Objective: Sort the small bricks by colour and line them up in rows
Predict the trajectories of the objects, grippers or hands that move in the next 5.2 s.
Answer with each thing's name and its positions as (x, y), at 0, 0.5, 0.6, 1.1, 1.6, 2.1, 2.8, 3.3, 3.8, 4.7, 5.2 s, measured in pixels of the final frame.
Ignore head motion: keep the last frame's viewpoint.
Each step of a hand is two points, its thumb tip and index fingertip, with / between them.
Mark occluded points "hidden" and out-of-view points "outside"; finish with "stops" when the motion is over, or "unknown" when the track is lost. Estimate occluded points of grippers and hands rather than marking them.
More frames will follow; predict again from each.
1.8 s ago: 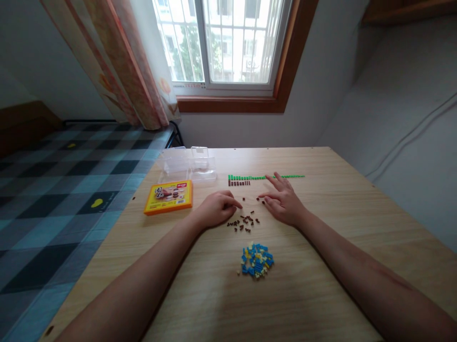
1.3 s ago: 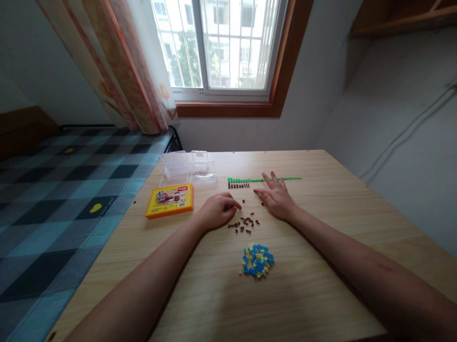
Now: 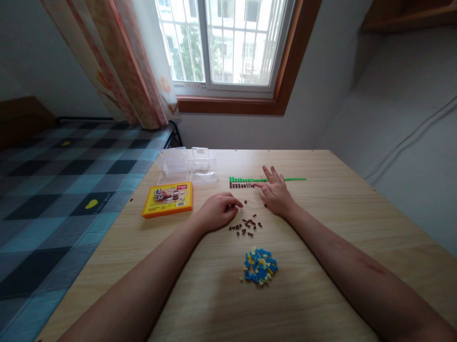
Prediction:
small brown brick: (265, 205) (265, 205) (266, 205) (259, 189) (257, 187) stops
small brown brick: (246, 201) (246, 201) (246, 201) (246, 201) (246, 201) (246, 201) (246, 201) (259, 196) (259, 187) stops
right hand: (261, 186)/(252, 185) (267, 201)/(265, 202) (268, 204)/(266, 205) (261, 189)/(258, 190) (261, 188)/(257, 188) (259, 188)/(256, 187) (255, 201)/(250, 202) (263, 196)/(259, 198) (263, 188)/(259, 187) (264, 187)/(259, 187) (258, 207)/(255, 210)

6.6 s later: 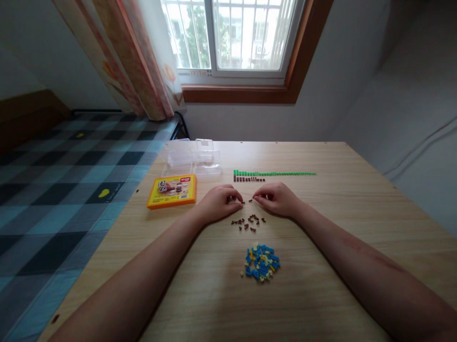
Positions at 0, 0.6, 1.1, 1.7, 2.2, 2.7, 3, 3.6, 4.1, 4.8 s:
small narrow brown brick: hidden hidden hidden hidden hidden (248, 230) (258, 200) stops
left hand: (240, 205)/(242, 204) (235, 220)/(238, 218) (237, 216)/(236, 213) (238, 213)/(237, 211) (238, 212)/(239, 211) (238, 211)/(239, 210) (239, 210)/(239, 210) (239, 208)/(239, 209) (240, 204)/(245, 203) (235, 215)/(235, 214)
right hand: (257, 199)/(254, 201) (258, 199)/(256, 201) (255, 216)/(252, 218) (251, 227)/(249, 231) (251, 228)/(253, 232) (251, 232)/(252, 235) (260, 205)/(261, 206) (262, 195)/(263, 197) (260, 200)/(262, 201) (260, 191)/(274, 200)

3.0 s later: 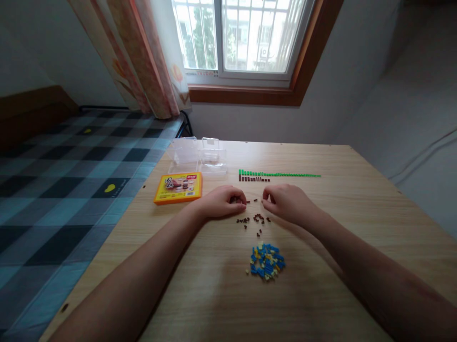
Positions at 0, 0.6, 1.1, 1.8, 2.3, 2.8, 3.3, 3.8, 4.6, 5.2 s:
left hand: (244, 209)/(244, 209) (244, 207)/(244, 208) (245, 203)/(250, 203) (240, 213)/(240, 212) (244, 219)/(240, 214) (242, 206)/(244, 206) (257, 211)/(260, 213) (259, 220)/(264, 221) (260, 213)/(259, 218) (247, 194)/(250, 204)
right hand: (265, 204)/(265, 206) (267, 194)/(268, 197) (265, 200)/(266, 201) (265, 191)/(279, 200) (264, 189)/(278, 199) (269, 192)/(261, 188) (268, 195)/(264, 196) (269, 193)/(264, 194) (270, 194)/(265, 195) (271, 198)/(265, 200)

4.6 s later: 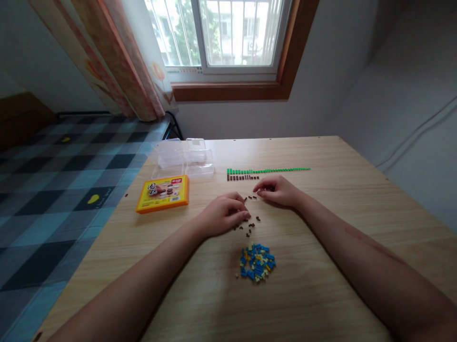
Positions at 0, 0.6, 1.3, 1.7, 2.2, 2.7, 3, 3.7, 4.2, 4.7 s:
small narrow brown brick: (254, 197) (255, 196) (260, 175) stops
left hand: (248, 214)/(248, 219) (234, 195)/(238, 205) (237, 189)/(238, 196) (234, 186)/(237, 193) (231, 185)/(233, 191) (232, 185)/(234, 192) (232, 185)/(235, 192) (234, 186)/(236, 193) (234, 188)/(237, 194) (234, 199)/(242, 199)
right hand: (259, 193)/(254, 194) (260, 196)/(255, 199) (262, 175)/(260, 177) (265, 175)/(261, 175) (262, 178)/(258, 178) (262, 177)/(257, 177) (262, 177)/(257, 177) (262, 178)/(258, 176) (258, 188)/(251, 189) (263, 192)/(256, 194)

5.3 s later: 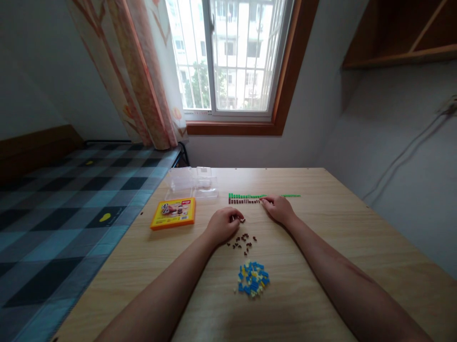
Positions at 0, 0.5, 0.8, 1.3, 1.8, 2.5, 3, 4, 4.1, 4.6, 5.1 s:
small narrow brown brick: (243, 220) (243, 220) (243, 220) (243, 220) (243, 220) (245, 220) (260, 211) (268, 203) (267, 202) (263, 201) (261, 200)
right hand: (263, 201)/(260, 201) (262, 201)/(258, 201) (262, 201)/(258, 201) (263, 201)/(259, 200) (262, 201)/(259, 201) (249, 222)/(243, 221) (262, 213)/(261, 214) (270, 201)/(267, 199) (270, 200)/(268, 199) (267, 202)/(263, 203) (266, 201)/(261, 201)

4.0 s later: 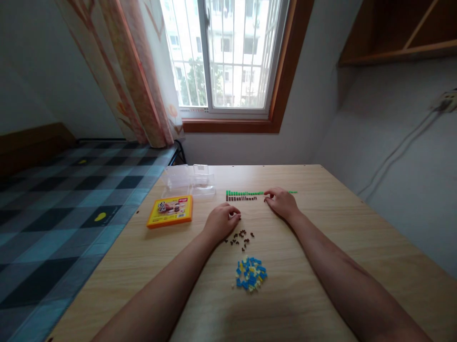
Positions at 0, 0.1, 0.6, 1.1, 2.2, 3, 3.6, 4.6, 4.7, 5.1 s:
small narrow brown brick: (239, 218) (239, 218) (239, 218) (239, 218) (239, 218) (244, 217) (262, 199) stops
right hand: (267, 198)/(264, 196) (267, 197)/(265, 196) (264, 199)/(261, 200) (263, 198)/(258, 198) (263, 198)/(258, 198) (252, 219)/(244, 220) (265, 199)/(261, 198) (266, 200)/(261, 199) (267, 199)/(262, 199) (273, 194)/(268, 196)

